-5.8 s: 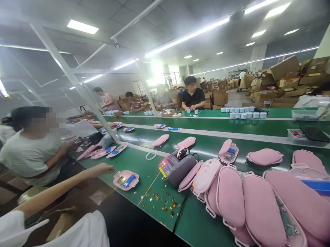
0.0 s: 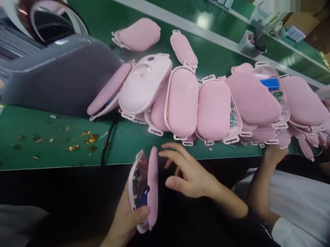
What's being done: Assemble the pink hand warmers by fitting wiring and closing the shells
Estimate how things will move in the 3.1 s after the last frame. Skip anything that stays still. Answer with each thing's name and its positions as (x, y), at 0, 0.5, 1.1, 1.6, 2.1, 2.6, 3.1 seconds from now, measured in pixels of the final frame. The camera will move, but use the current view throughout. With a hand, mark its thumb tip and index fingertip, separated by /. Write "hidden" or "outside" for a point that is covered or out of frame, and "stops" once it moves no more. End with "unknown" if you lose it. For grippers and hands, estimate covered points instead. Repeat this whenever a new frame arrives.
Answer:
pink hand warmer with pale plastic shell: (144, 190) (139, 178) (136, 178) (134, 178) (134, 179) (137, 175) (140, 170)
right hand: (155, 186)/(153, 157) (168, 158)/(160, 152) (147, 169)/(143, 171) (144, 162)/(140, 166) (134, 169)/(127, 171) (136, 170)/(138, 173) (135, 173)/(140, 176)

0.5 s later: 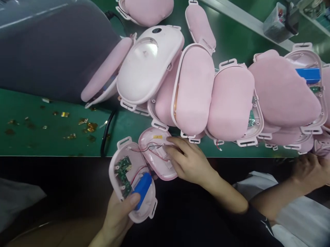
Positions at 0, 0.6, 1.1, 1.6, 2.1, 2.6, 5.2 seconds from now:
pink hand warmer with pale plastic shell: (140, 175) (137, 175) (135, 175) (136, 175) (139, 171) (142, 167) (132, 187)
right hand: (172, 155)/(163, 148) (149, 167)/(145, 167) (146, 159)/(142, 162) (135, 166)/(128, 167) (138, 167)/(140, 170) (136, 170)/(142, 173) (152, 177)/(155, 180)

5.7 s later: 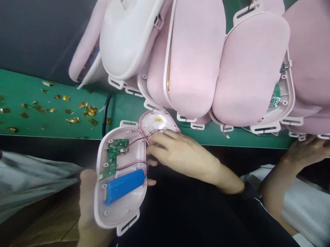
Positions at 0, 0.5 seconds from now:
right hand: (151, 153)/(155, 153) (164, 147)/(159, 148)

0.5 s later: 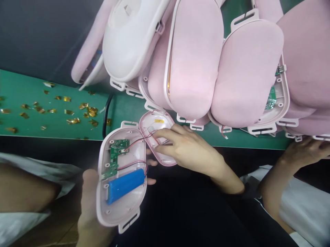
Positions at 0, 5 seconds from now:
pink hand warmer with pale plastic shell: (131, 168) (159, 184)
left hand: (88, 168)/(134, 162) (146, 184)/(136, 179)
right hand: (164, 147)/(159, 149) (201, 193)/(208, 160)

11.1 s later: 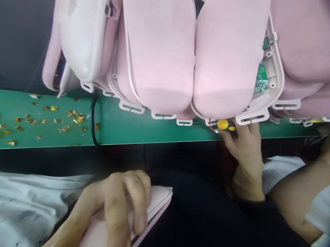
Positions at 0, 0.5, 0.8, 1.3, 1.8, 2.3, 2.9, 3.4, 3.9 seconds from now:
pink hand warmer with pale plastic shell: (131, 220) (139, 217) (133, 198) (164, 144) (152, 160) (179, 163) (209, 169) (171, 136) (164, 137)
left hand: outside/(125, 220) outside/(119, 241) unknown
right hand: (217, 128)/(224, 118) (217, 145)/(213, 139) (175, 179)/(167, 171) (173, 153)/(173, 144) (194, 166)/(193, 147) (210, 190)/(203, 153) outside (179, 150)/(177, 139) (177, 158)/(176, 141)

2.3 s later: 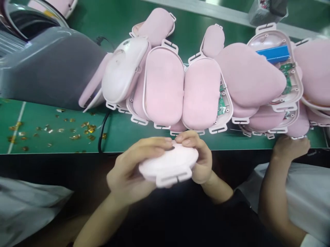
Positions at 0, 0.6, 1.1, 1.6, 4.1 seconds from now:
pink hand warmer with pale plastic shell: (169, 165) (197, 177) (165, 146) (158, 147) (220, 43)
pink hand warmer with pale plastic shell: (213, 40) (213, 40) (213, 40) hidden (184, 102)
left hand: (172, 182)/(162, 156) (202, 181)/(199, 166) (150, 149)/(158, 144) (157, 152)/(160, 150) (151, 154)/(111, 131)
right hand: (187, 170)/(182, 144) (326, 158)/(303, 132) (170, 154)/(168, 144) (168, 159)/(168, 147) (110, 83)/(76, 22)

